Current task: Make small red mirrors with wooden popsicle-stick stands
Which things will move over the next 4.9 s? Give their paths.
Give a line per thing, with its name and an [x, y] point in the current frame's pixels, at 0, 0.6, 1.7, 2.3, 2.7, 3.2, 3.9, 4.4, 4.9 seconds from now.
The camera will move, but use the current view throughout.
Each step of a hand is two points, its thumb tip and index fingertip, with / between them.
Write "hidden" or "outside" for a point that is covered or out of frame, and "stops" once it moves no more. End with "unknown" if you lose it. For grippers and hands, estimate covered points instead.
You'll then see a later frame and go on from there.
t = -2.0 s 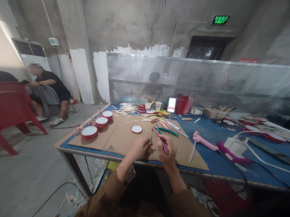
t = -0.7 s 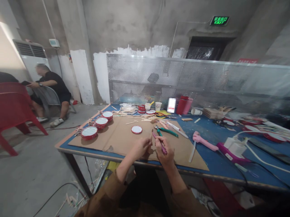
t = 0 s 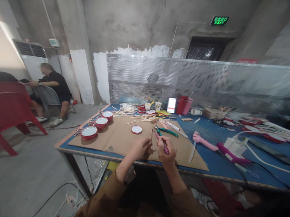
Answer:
pink craft knife: [162, 143] [160, 143] [160, 143] [161, 143] [165, 144] [158, 140] [158, 137] [154, 133] [154, 133]
right hand: [160, 140]/[157, 138] [157, 141]/[155, 138] [157, 140]/[155, 138] [158, 140]/[156, 138] [161, 139]/[159, 136] [155, 137]/[154, 135] [155, 137]/[155, 132] [162, 129]/[159, 126] [162, 123]/[166, 124]

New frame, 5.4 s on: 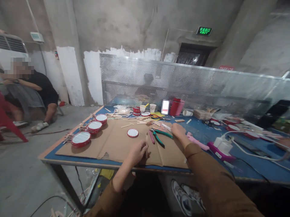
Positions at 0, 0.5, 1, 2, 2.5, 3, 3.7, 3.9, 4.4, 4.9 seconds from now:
white marker with red end: [167, 127] [170, 127] [169, 133] [160, 146] [164, 138] stops
pale grey-white marker: [178, 136] [178, 136] [178, 136] [178, 136] [178, 136] [173, 134] [168, 132] [158, 137] [156, 148] [155, 146]
right hand: [170, 128]/[171, 128] [172, 127]/[171, 125] [168, 129]/[172, 133] [154, 141]/[153, 140] [160, 136]/[158, 134] [175, 133]/[171, 133] [170, 132]/[165, 128] [156, 139]/[156, 134] [153, 145]/[153, 142] [152, 145]/[150, 142]

